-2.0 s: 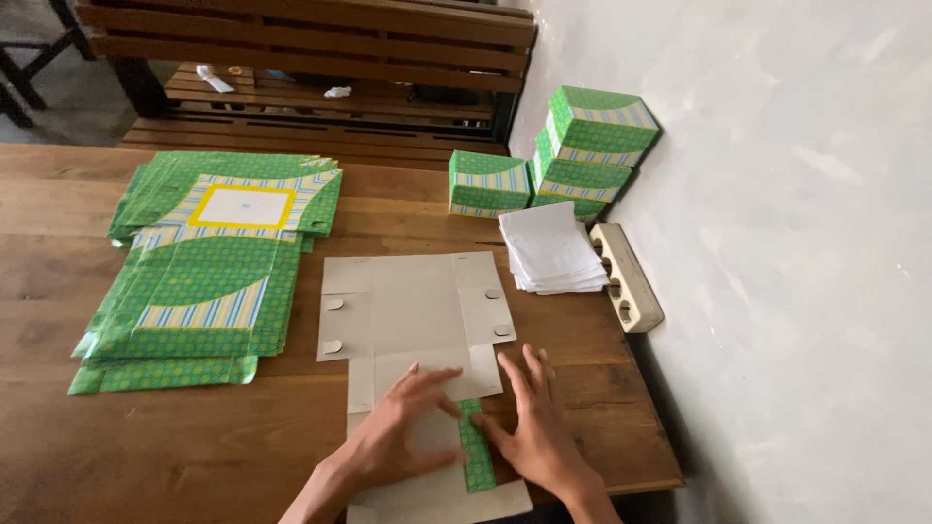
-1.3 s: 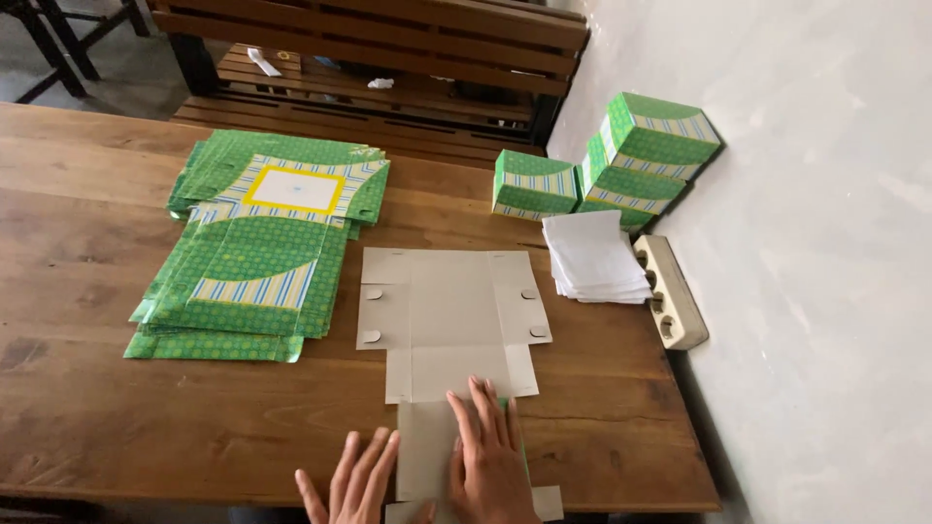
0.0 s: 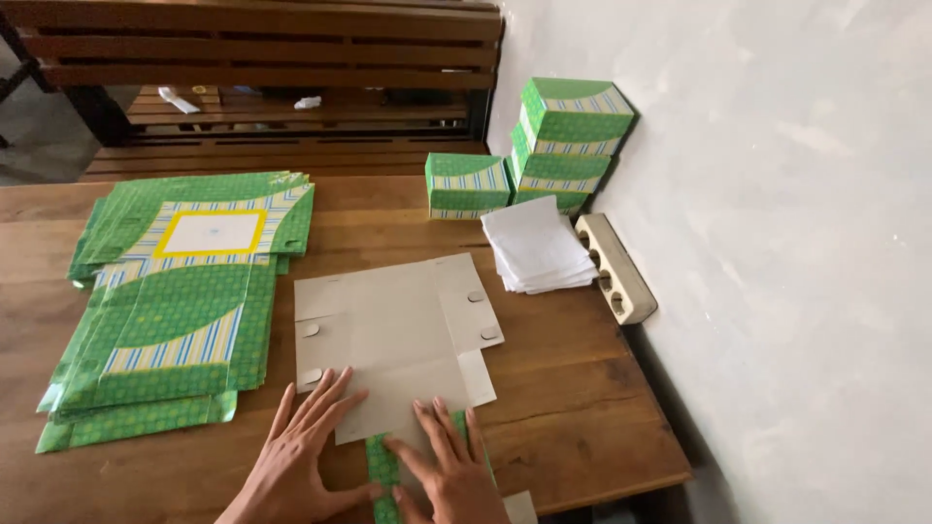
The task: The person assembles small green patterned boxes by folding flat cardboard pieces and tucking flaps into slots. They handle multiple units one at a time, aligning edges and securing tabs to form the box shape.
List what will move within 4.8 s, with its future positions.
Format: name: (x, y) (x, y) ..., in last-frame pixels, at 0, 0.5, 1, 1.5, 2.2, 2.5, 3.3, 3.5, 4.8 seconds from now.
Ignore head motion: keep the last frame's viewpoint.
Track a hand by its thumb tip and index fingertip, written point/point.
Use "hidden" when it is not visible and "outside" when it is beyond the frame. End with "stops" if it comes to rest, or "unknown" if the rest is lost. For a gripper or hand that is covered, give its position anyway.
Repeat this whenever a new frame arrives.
green patterned cardboard box blank: (408, 399) (405, 401) (406, 402) (404, 404) (406, 402) (404, 402) (406, 405) (416, 418) (438, 431)
left hand: (382, 493)/(369, 395) outside/(375, 417) (362, 439)/(357, 391) (375, 463)/(367, 406) outside/(376, 404) (372, 462)/(377, 402) outside/(395, 431) (366, 520)/(377, 476) (393, 358)/(386, 301)
right hand: (394, 484)/(386, 440) (394, 486)/(384, 443) (393, 488)/(386, 443) (394, 488)/(385, 444) (396, 488)/(386, 443) (395, 486)/(385, 442) (497, 459)/(451, 458) (499, 439)/(491, 457) (477, 377)/(488, 378)

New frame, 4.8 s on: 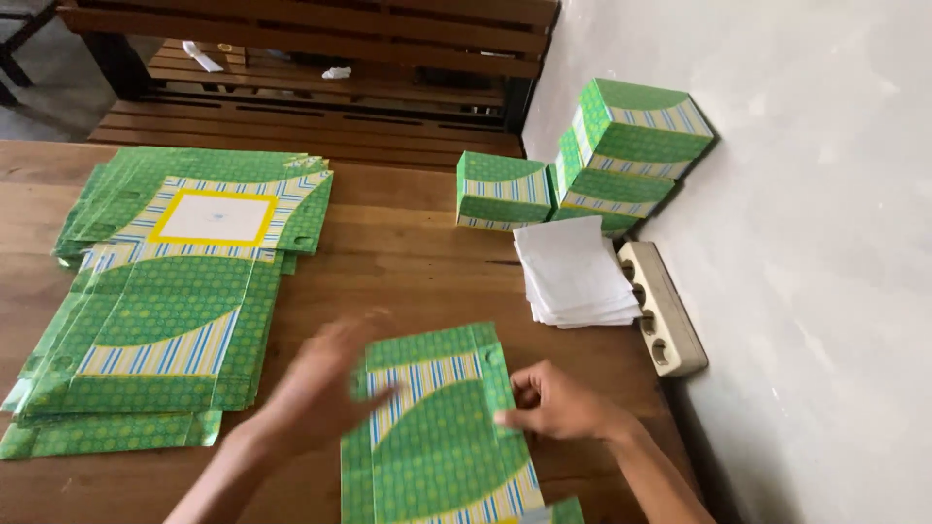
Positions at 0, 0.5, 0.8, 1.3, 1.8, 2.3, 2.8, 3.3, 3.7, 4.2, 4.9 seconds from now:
left hand: (399, 388)/(399, 321) (474, 441)/(483, 340) (478, 448)/(481, 364) (474, 442)/(475, 388) (480, 427)/(473, 389) (482, 427)/(475, 389) (478, 432)/(475, 392) (479, 433)/(477, 391) (480, 433)/(477, 394) (478, 433)/(476, 393) (477, 441)/(475, 395)
right hand: (492, 419)/(504, 420) (490, 354)/(512, 382) (482, 384)/(486, 379) (484, 377)/(484, 361) (482, 375)/(481, 356) (484, 431)/(495, 365) (491, 452)/(495, 370) (482, 378)/(501, 366) (482, 387)/(499, 368) (491, 456)/(491, 371) (483, 375)/(496, 364)

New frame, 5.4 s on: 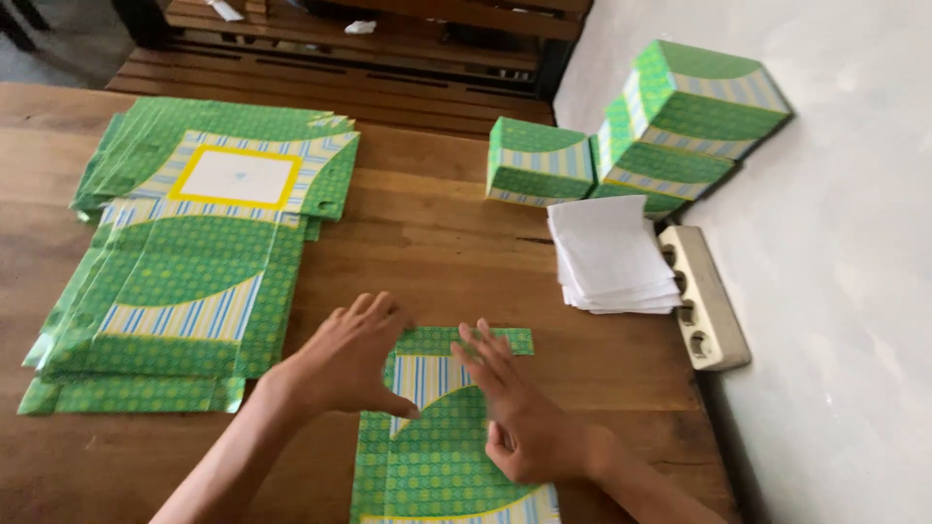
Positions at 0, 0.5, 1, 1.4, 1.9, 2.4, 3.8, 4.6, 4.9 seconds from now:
green patterned cardboard box blank: (453, 476) (459, 476) (472, 446) (478, 450) stops
left hand: (418, 422)/(410, 336) (407, 342)/(393, 329) (412, 397)/(408, 310) (420, 406)/(399, 327) (427, 362)/(434, 319) (427, 351)/(431, 324) (421, 339)/(420, 309) (424, 424)/(436, 299) (434, 373)/(434, 303)
right hand: (493, 424)/(453, 349) (481, 410)/(446, 358) (482, 382)/(469, 334) (481, 383)/(467, 335) (483, 383)/(461, 337) (466, 404)/(443, 365) (467, 406)/(435, 370) stops

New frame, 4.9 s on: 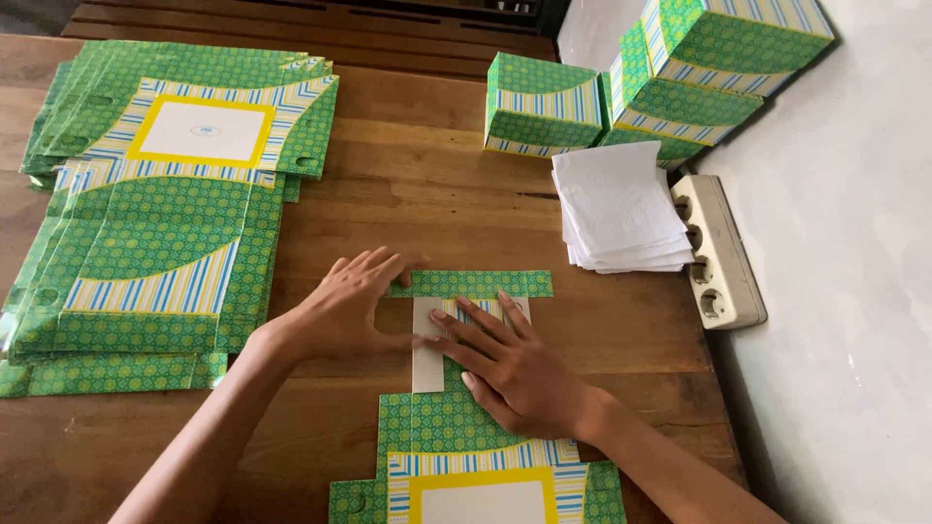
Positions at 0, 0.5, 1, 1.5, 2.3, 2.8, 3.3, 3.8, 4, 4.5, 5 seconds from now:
green patterned cardboard box blank: (475, 422) (474, 422) (474, 424) (478, 423) (441, 367) (433, 246) (534, 395) (493, 335) (467, 332) (462, 320) (453, 304)
left hand: (429, 341)/(427, 266) (421, 321)/(425, 272) (440, 391)/(426, 277) (406, 359)/(376, 308) (397, 239)/(395, 221) (387, 13)/outside outside (501, 483)/(466, 499) (489, 467)/(465, 472) (490, 434)/(490, 434) (499, 358)/(496, 291)
right hand: (464, 377)/(427, 340) (463, 376)/(428, 339) (483, 367)/(466, 356) (527, 322)/(564, 348) (525, 308)/(544, 326) (543, 313)/(538, 257) (564, 303)/(554, 316) (525, 277)/(522, 268) (538, 304)/(536, 293) (548, 292)/(594, 315) (525, 325)/(559, 312)

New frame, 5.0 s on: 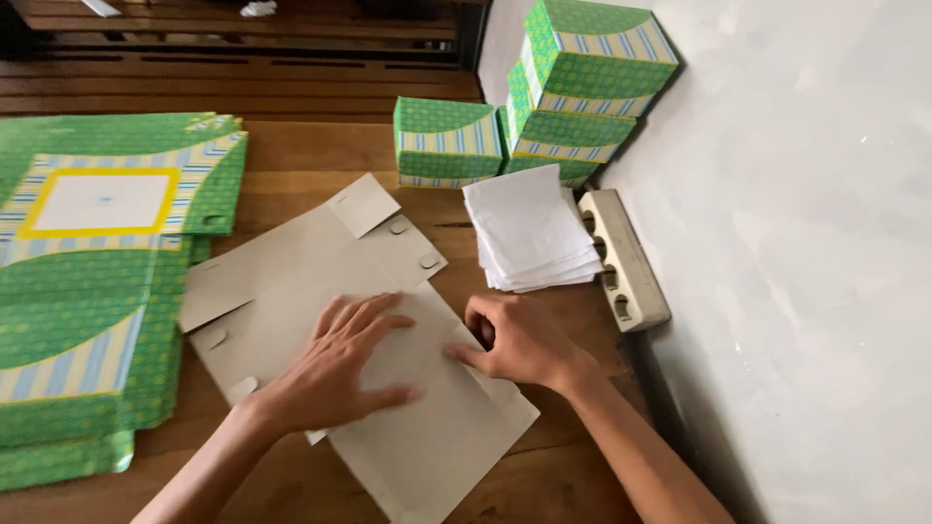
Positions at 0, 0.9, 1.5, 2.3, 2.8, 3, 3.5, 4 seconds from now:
green patterned cardboard box blank: (371, 346) (355, 377) (358, 394) stops
left hand: (419, 395)/(413, 327) (394, 475)/(423, 343) (406, 404)/(404, 379) (406, 412)/(406, 365) (406, 414)/(406, 378) stops
right hand: (447, 356)/(479, 339) (434, 362)/(427, 364) (423, 359)/(410, 323) (420, 406)/(410, 319) (418, 432)/(409, 316) (409, 388)/(410, 317) (414, 391)/(411, 318) (427, 427)/(404, 315)

